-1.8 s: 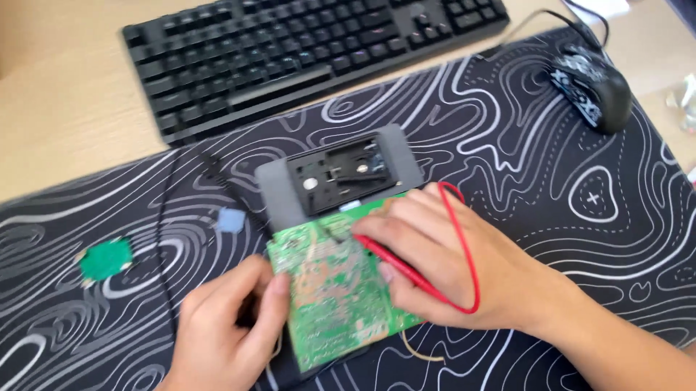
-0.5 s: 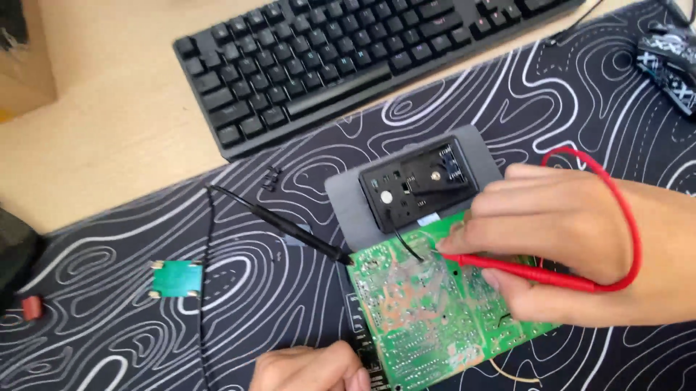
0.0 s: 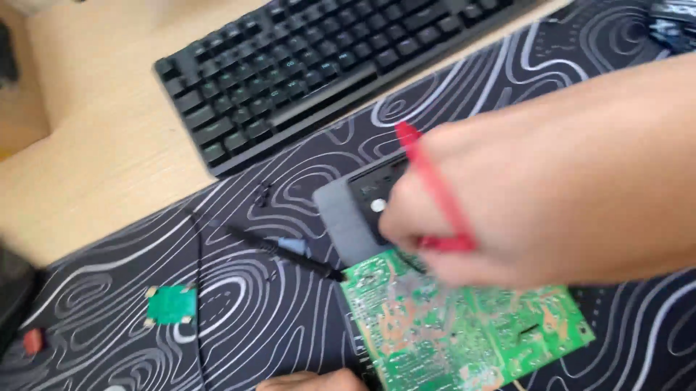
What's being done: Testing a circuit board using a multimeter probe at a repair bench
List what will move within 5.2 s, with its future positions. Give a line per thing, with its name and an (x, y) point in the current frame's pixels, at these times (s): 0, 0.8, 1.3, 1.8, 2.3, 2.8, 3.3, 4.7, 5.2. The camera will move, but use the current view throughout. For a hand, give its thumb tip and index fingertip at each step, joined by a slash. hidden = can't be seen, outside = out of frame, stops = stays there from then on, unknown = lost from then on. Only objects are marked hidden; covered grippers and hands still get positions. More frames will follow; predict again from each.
red multimeter probe: (444, 243) (594, 254) (550, 247) (564, 270) (557, 271) (556, 263) (572, 270) (582, 316) (545, 330)
left hand: (379, 364)/outside (391, 356)/(360, 389) (386, 326)/(377, 378) (381, 313)/(368, 364) (388, 316)/(363, 369) (388, 321)/(363, 361) (389, 322)/(362, 366) (389, 323)/(373, 369) (388, 323)/(372, 367)
right hand: (632, 245)/(635, 239) (536, 285)/(507, 275) (527, 267)/(480, 253) (558, 280)/(499, 250) (552, 275)/(496, 257) (550, 267)/(495, 248) (566, 271)/(508, 259) (566, 332)/(511, 302) (531, 352)/(505, 329)

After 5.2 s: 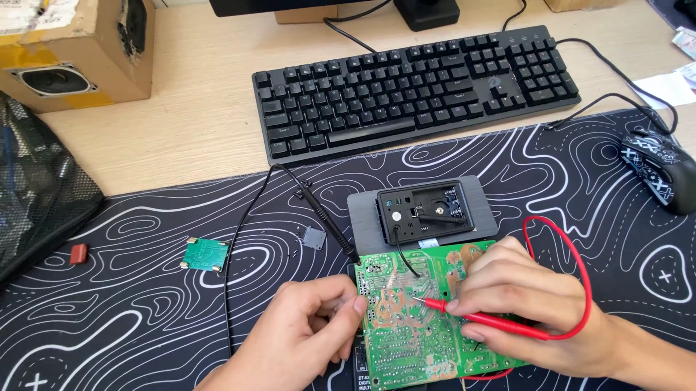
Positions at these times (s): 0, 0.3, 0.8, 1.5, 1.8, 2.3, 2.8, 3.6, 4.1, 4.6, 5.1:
red multimeter probe: (478, 317) (485, 314) (486, 303) (483, 314) (481, 317) (483, 324) (482, 320) (485, 315) (486, 309) stops
right hand: (467, 333)/(452, 312) (480, 328)/(454, 305) (484, 315)/(458, 294) (482, 323)/(450, 306) (481, 328)/(447, 308) (483, 335)/(448, 316) (482, 334)/(448, 315) (487, 324)/(452, 309) (488, 318)/(454, 304) (489, 315)/(454, 295) (492, 316)/(456, 302)

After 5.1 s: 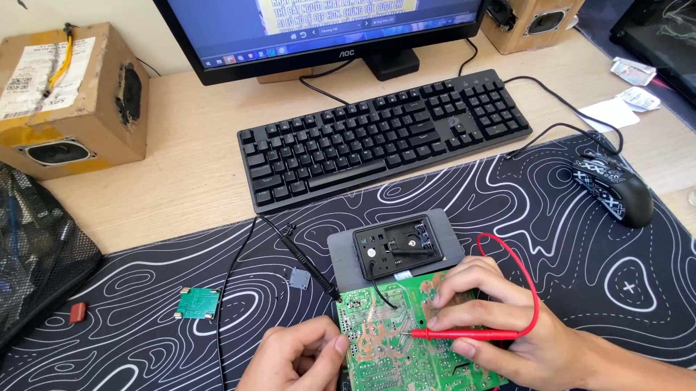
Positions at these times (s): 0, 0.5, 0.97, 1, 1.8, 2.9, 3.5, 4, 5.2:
red multimeter probe: (458, 335) (462, 341) (461, 336) (461, 336) (467, 320) (471, 335) (469, 331) (463, 334) (456, 343)
right hand: (461, 343)/(430, 332) (465, 348)/(435, 340) (463, 345)/(434, 335) (463, 345)/(434, 335) (464, 330)/(438, 316) (469, 342)/(445, 336) (465, 338)/(442, 332) (461, 341)/(436, 333) (456, 352)/(427, 340)

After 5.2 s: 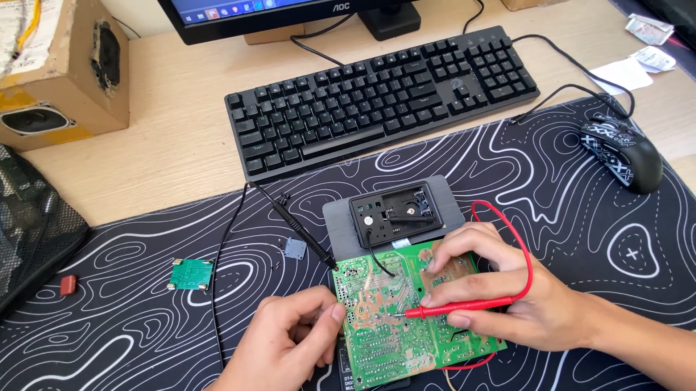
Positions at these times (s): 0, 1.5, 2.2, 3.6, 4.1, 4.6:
red multimeter probe: (454, 308) (445, 315) (443, 324) (460, 282) (465, 278) (459, 289)
right hand: (454, 318)/(425, 306) (464, 325)/(419, 306) (460, 336)/(414, 319) (472, 285)/(434, 271) (479, 283)/(441, 267) (470, 303)/(433, 278)

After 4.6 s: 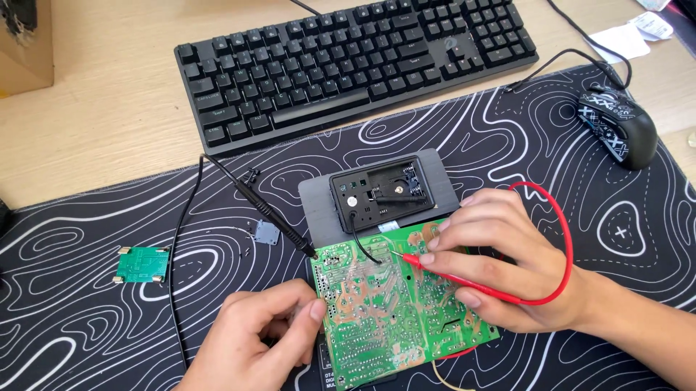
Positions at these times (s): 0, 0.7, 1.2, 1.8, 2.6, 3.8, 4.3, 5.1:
red multimeter probe: (454, 278) (437, 287) (437, 289) (446, 288) (439, 284) (431, 294) (426, 297) (427, 300)
right hand: (465, 294)/(424, 265) (455, 336)/(408, 280) (455, 344)/(407, 281) (464, 320)/(418, 278) (455, 318)/(410, 277) (441, 352)/(402, 288) (434, 365)/(396, 280) (427, 368)/(395, 280)

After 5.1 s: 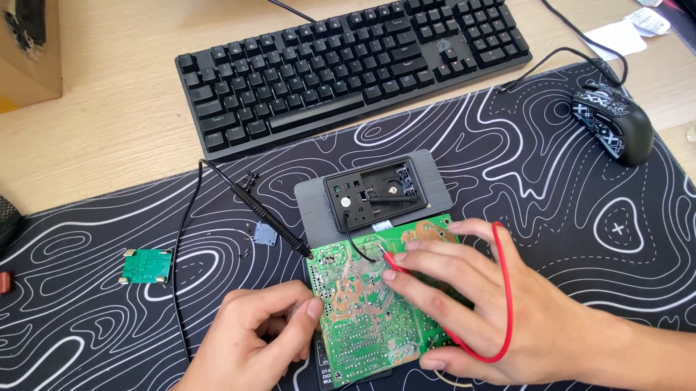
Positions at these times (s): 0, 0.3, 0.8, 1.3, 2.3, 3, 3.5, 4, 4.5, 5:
red multimeter probe: (420, 295) (420, 294) (427, 295) (448, 275) (421, 294) (421, 293) (416, 298) (420, 288) (416, 295) (431, 286)
right hand: (420, 361)/(389, 277) (422, 357)/(395, 267) (438, 322)/(400, 272) (453, 296)/(438, 267) (430, 326)/(419, 298) (433, 335)/(416, 303) (415, 345)/(411, 306) (448, 327)/(420, 299) (425, 339)/(413, 305) (445, 330)/(430, 291)

